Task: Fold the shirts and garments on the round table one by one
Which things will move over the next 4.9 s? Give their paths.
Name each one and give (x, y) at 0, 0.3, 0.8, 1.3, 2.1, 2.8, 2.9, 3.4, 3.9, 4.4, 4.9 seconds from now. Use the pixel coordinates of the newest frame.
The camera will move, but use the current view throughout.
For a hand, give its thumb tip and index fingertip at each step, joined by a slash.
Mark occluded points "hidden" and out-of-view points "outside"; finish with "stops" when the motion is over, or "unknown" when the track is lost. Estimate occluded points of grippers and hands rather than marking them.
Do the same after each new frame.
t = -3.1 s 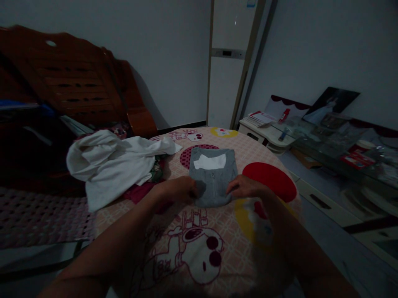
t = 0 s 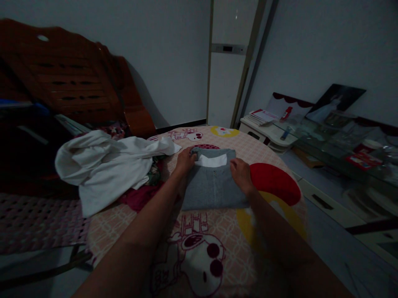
grey shirt with white collar: (215, 180) (215, 179) (214, 177) (215, 186) (215, 187) (215, 190) stops
left hand: (195, 156)/(195, 150) (195, 151)/(193, 150) (195, 145)/(193, 146) (188, 183)/(194, 178) (186, 180)/(184, 183) (198, 197)/(181, 203) (198, 200)/(181, 207) (187, 189)/(180, 192) (190, 179)/(195, 176) (192, 192)/(196, 191) (196, 176)/(201, 172)
right hand: (231, 165)/(227, 164) (235, 155)/(234, 154) (233, 148)/(235, 147) (243, 181)/(236, 178) (244, 184)/(242, 181) (238, 190)/(249, 196) (238, 194)/(249, 199) (241, 190)/(249, 194) (242, 180)/(234, 177) (246, 189)/(237, 187) (245, 176)/(236, 174)

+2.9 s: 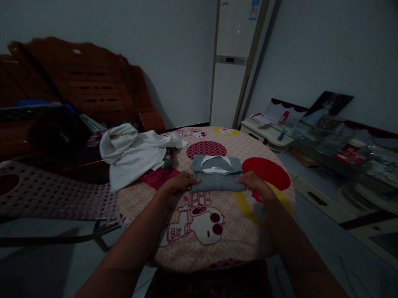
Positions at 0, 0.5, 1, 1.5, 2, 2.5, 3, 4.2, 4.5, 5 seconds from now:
grey shirt with white collar: (217, 174) (217, 173) (218, 174) (217, 175) (218, 174) (216, 175) (217, 175) (267, 149) (264, 155) (262, 154)
left hand: (203, 181)/(189, 187) (193, 174)/(188, 176) (196, 166)/(200, 164) (197, 176)/(201, 177) (201, 163)/(205, 161) (208, 169)/(210, 160) (196, 167)/(192, 171) (255, 139)/(260, 132) (258, 152)/(261, 140) (208, 155)/(210, 146)
right hand: (236, 179)/(245, 183) (239, 177)/(245, 180) (240, 169)/(233, 167) (243, 177)/(235, 175) (242, 165)/(235, 163) (226, 167)/(224, 161) (233, 167)/(234, 166) (279, 158)/(284, 156) (277, 163)/(281, 162) (228, 162)/(227, 160)

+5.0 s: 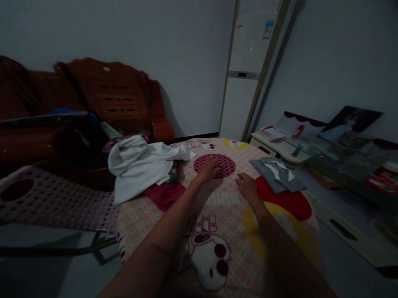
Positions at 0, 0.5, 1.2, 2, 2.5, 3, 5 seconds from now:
white T-shirt with black lettering: (146, 152) (143, 154) (163, 142) (210, 174) (225, 177) (229, 184) (233, 186)
left hand: (217, 169)/(219, 160) (158, 150)/(156, 139) (177, 137)/(175, 135) (225, 180)/(228, 173) (214, 186)/(217, 184) (226, 191)/(226, 192) (213, 173)/(215, 169)
right hand: (238, 179)/(236, 176) (229, 184)/(226, 179) (228, 184)/(226, 179) (240, 176)/(239, 175) (263, 174)/(261, 170) (263, 174)/(258, 171) (258, 170)/(254, 170)

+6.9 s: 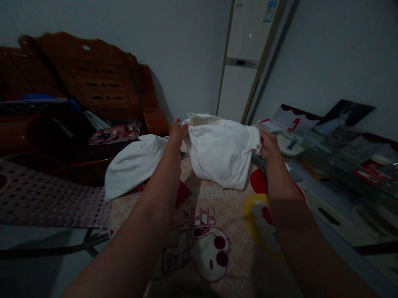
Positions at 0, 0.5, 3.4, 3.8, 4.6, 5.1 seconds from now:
white T-shirt with black lettering: (221, 151) (214, 158) (228, 182) (228, 182) (226, 185) (223, 187)
left hand: (186, 128)/(187, 125) (199, 167)/(196, 174) (184, 151)/(185, 149) (198, 158)/(197, 153) (199, 163)/(198, 158) (199, 164)/(198, 158)
right hand: (257, 131)/(258, 134) (226, 171)/(228, 176) (227, 177)/(225, 173) (228, 177)/(225, 173) unknown

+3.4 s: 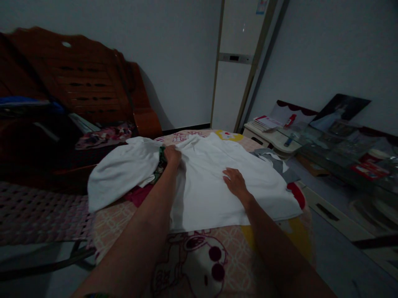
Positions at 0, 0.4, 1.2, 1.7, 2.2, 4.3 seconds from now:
left hand: (177, 152)/(178, 149) (192, 158)/(191, 153) (193, 163)/(193, 158) (193, 164)/(193, 158) (189, 160)/(189, 155) (181, 161)/(184, 159)

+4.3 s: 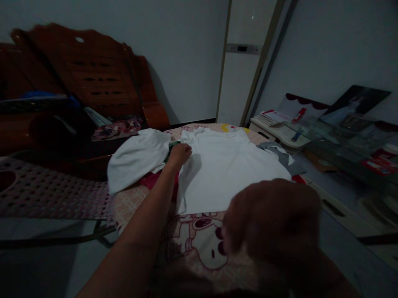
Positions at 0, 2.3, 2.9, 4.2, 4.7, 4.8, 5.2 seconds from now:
white T-shirt with black lettering: (227, 168) (244, 170) stops
right hand: (224, 196)/(236, 203) (213, 207)/(204, 191) (224, 207)/(217, 191) (208, 208)/(202, 208) (212, 201)/(204, 198) stops

